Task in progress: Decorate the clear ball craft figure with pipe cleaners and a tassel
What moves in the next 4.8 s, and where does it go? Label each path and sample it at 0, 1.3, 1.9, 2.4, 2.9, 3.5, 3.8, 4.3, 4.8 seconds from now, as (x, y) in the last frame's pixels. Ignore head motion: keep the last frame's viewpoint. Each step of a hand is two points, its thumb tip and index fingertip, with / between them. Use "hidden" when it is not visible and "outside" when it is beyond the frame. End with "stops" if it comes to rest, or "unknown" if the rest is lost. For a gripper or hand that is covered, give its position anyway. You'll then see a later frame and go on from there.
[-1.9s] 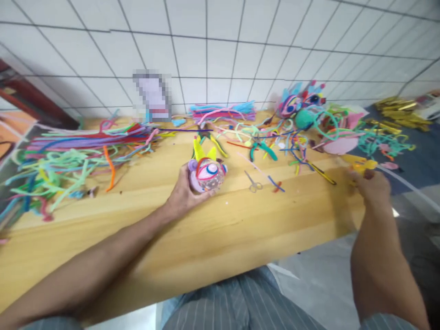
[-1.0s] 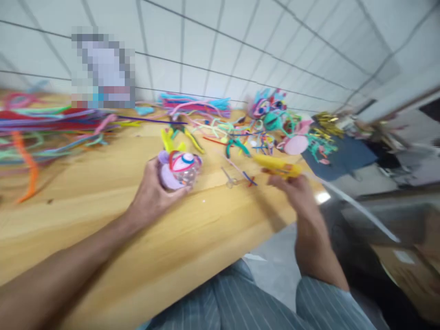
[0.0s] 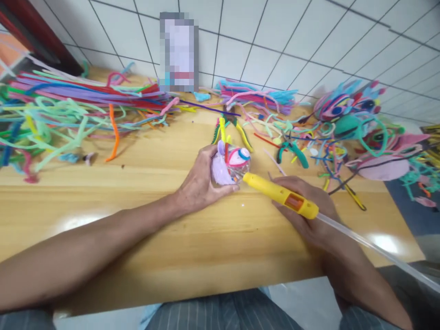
yellow hot glue gun: (283, 196) (272, 198) (272, 198) (273, 198) (273, 197) (275, 198) (275, 199) (275, 199) (283, 197)

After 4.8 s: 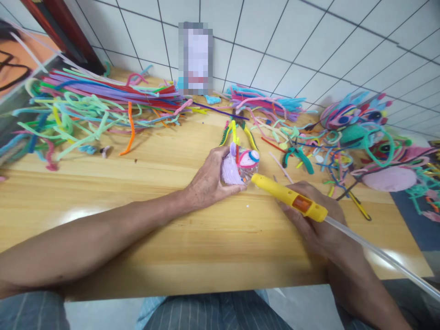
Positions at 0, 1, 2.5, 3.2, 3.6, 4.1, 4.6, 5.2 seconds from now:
clear ball craft figure with lilac pipe cleaners: (239, 166) (231, 165) (228, 164) (237, 169) (240, 168) (240, 166) (240, 167) (243, 171)
yellow hot glue gun: (291, 198) (377, 198) (392, 209) (413, 210) stops
left hand: (245, 190)/(235, 148) (238, 188)/(228, 148) (235, 182)/(225, 149) (240, 187)/(232, 152) (245, 187)/(236, 151) stops
right hand: (282, 202)/(275, 194) (344, 206)/(333, 202) (390, 218)/(400, 219) (310, 163)/(308, 172) (284, 121)/(284, 134) (279, 119)/(277, 121) (274, 96)/(265, 97) (254, 78)/(247, 80)

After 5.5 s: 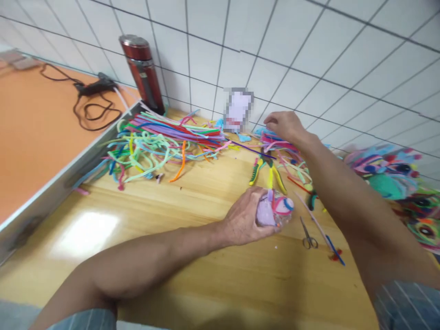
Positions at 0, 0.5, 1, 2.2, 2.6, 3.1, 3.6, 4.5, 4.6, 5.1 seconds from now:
green pipe cleaner: hidden hidden hidden hidden hidden (202, 134) (202, 134) (205, 137) (212, 138) (247, 135)
left hand: (278, 231)/(269, 192) (284, 237)/(270, 193) (282, 232)/(264, 186) (201, 150)/(206, 142) stops
right hand: (267, 125)/(261, 124) (232, 138)/(228, 141) (238, 145)/(234, 146) (229, 142)/(223, 142) (218, 138)/(215, 142) (222, 137)/(219, 140) (218, 138)/(217, 141) (225, 137)/(228, 140) (236, 136)/(238, 139) (289, 134)/(289, 138)

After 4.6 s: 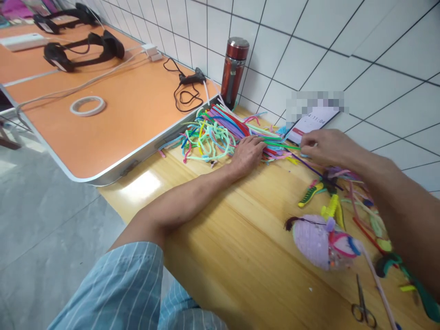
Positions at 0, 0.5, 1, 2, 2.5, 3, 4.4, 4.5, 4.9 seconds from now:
green pipe cleaner: (274, 143) (319, 151) (340, 194) outside (412, 329) (388, 319) (380, 322) stops
left hand: (258, 151)/(266, 148) (257, 151)/(265, 147) (281, 148)/(274, 138) outside (311, 259)/(305, 218) (326, 266)/(325, 219) (322, 251)/(319, 221) (323, 250)/(318, 221) (327, 254)/(319, 222)
right hand: (302, 148)/(304, 153) (389, 167)/(384, 172) unknown

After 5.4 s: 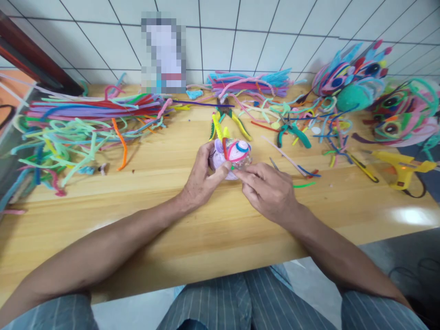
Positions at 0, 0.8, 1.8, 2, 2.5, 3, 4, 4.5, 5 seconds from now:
left hand: (231, 164)/(221, 145) (230, 165)/(221, 145) (228, 162)/(219, 146) (228, 162)/(219, 145) (228, 162)/(218, 146) (225, 165)/(218, 145) (211, 151)/(207, 143) (206, 137)/(201, 147) (185, 117)/(182, 144)
right hand: (248, 176)/(234, 175) (247, 178)/(232, 175) (249, 175)/(232, 171) (248, 174)/(233, 172) (248, 175)/(229, 169) (248, 175)/(229, 170) (248, 174)/(229, 168) stops

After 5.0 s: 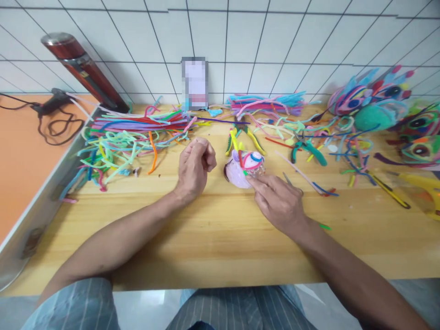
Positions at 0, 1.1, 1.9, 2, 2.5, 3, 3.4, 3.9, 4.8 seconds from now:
left hand: (211, 134)/(205, 155) (225, 149)/(220, 159) (220, 149)/(213, 149) (221, 149)/(214, 150) (219, 148)/(216, 146) (217, 148)/(212, 141) (218, 164)/(215, 172) (223, 179)/(224, 180) (210, 169)/(211, 173)

